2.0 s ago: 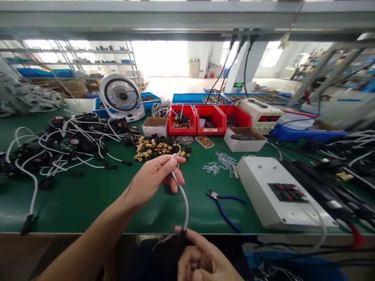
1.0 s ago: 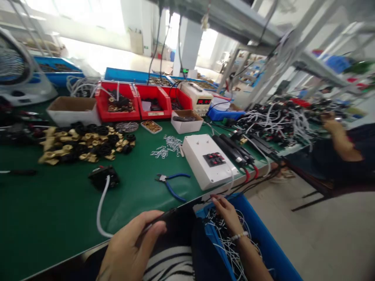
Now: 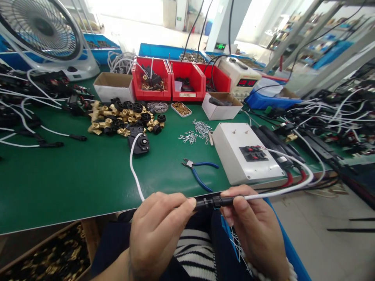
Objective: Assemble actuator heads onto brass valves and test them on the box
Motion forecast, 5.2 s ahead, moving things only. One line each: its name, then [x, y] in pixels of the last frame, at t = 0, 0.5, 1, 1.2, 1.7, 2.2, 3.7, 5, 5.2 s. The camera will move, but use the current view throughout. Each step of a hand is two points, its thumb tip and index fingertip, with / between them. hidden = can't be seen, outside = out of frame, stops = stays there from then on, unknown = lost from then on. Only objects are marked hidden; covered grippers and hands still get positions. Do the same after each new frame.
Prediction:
black actuator head with white cable: [138, 143] [139, 145] [149, 146] [146, 148] [158, 171] [171, 182] [173, 204] [164, 177] [161, 175]
white test cable with black connector: [296, 187] [271, 197] [263, 194] stops
left hand: [186, 207]/[194, 203] [195, 218]/[193, 213] [160, 145]/[140, 133] [157, 153]/[143, 134] [160, 183]/[151, 142] [175, 200]/[155, 151] [183, 211]/[181, 179] [140, 134]/[142, 125] [144, 134]/[143, 127]
right hand: [233, 195]/[223, 198] [208, 224]/[212, 245] [248, 122]/[242, 123] [238, 125]/[234, 133] [205, 176]/[201, 145] [188, 198]/[192, 163] [194, 185]/[179, 174] [168, 172]/[173, 159] [174, 173]/[175, 163]

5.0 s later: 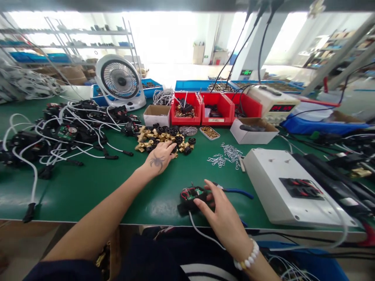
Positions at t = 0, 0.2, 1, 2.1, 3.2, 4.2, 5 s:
brass valve with black collar: hidden hidden [224, 202] [193, 203] [198, 206] [198, 210] [199, 201]
blue-handled cutters: [231, 192] [231, 192] [231, 192] [229, 193] [261, 241] [238, 227] [245, 223]
left hand: [173, 155]/[176, 147] [176, 155]/[176, 149] [196, 194]/[188, 180] [195, 201]/[202, 197] [211, 219]/[204, 185] [217, 224]/[207, 198] [218, 222]/[207, 186]
right hand: [198, 195]/[203, 181] [206, 198]/[206, 187] [235, 212]/[226, 186] [221, 197]/[229, 201] [236, 224]/[219, 233] [218, 212]/[224, 267] [230, 203]/[223, 245]

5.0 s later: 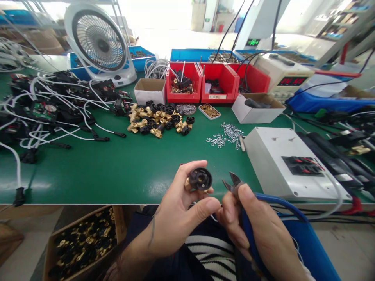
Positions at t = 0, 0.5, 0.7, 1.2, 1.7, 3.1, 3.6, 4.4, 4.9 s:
black actuator head with white cable: [195, 177] [195, 177] [195, 177] [195, 177] [195, 177] [195, 177] [195, 177] [195, 177] [191, 159]
brass valve with black collar: [199, 180] [199, 179] [198, 180] [200, 186] [196, 188] [196, 191] [206, 189] [241, 192] [222, 190]
blue-handled cutters: [249, 201] [236, 208] [237, 209] [236, 211] [234, 211] [235, 199] [232, 174] stops
left hand: [221, 202]/[208, 165] [221, 207]/[197, 161] [219, 207]/[197, 162] [223, 207]/[205, 171] [223, 205]/[200, 172] [222, 195]/[207, 179] [227, 204]/[218, 175] [176, 155]/[182, 151] [193, 157]/[191, 152]
right hand: [235, 182]/[224, 222] [223, 188]/[221, 242] [222, 189]/[228, 251] [220, 190]/[227, 256] [220, 189]/[221, 250] [223, 178]/[220, 226] [227, 178]/[228, 178] [246, 195]/[235, 187] [222, 190]/[219, 188]

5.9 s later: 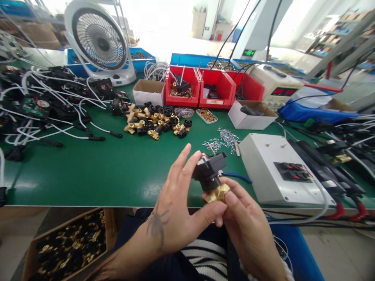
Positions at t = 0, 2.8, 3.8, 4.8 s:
black actuator head with white cable: [209, 166] [207, 176] [195, 172] [202, 179]
brass valve with black collar: [215, 190] [216, 199] [202, 190] [211, 205]
small metal retaining clip: hidden hidden [218, 151] [208, 183]
left hand: [219, 199]/[202, 152] [217, 206]/[202, 172] [204, 196]/[191, 164] [215, 211]/[198, 167]
right hand: [223, 190]/[215, 183] [221, 157]/[210, 158] [218, 156]/[215, 151] [220, 180]/[209, 188]

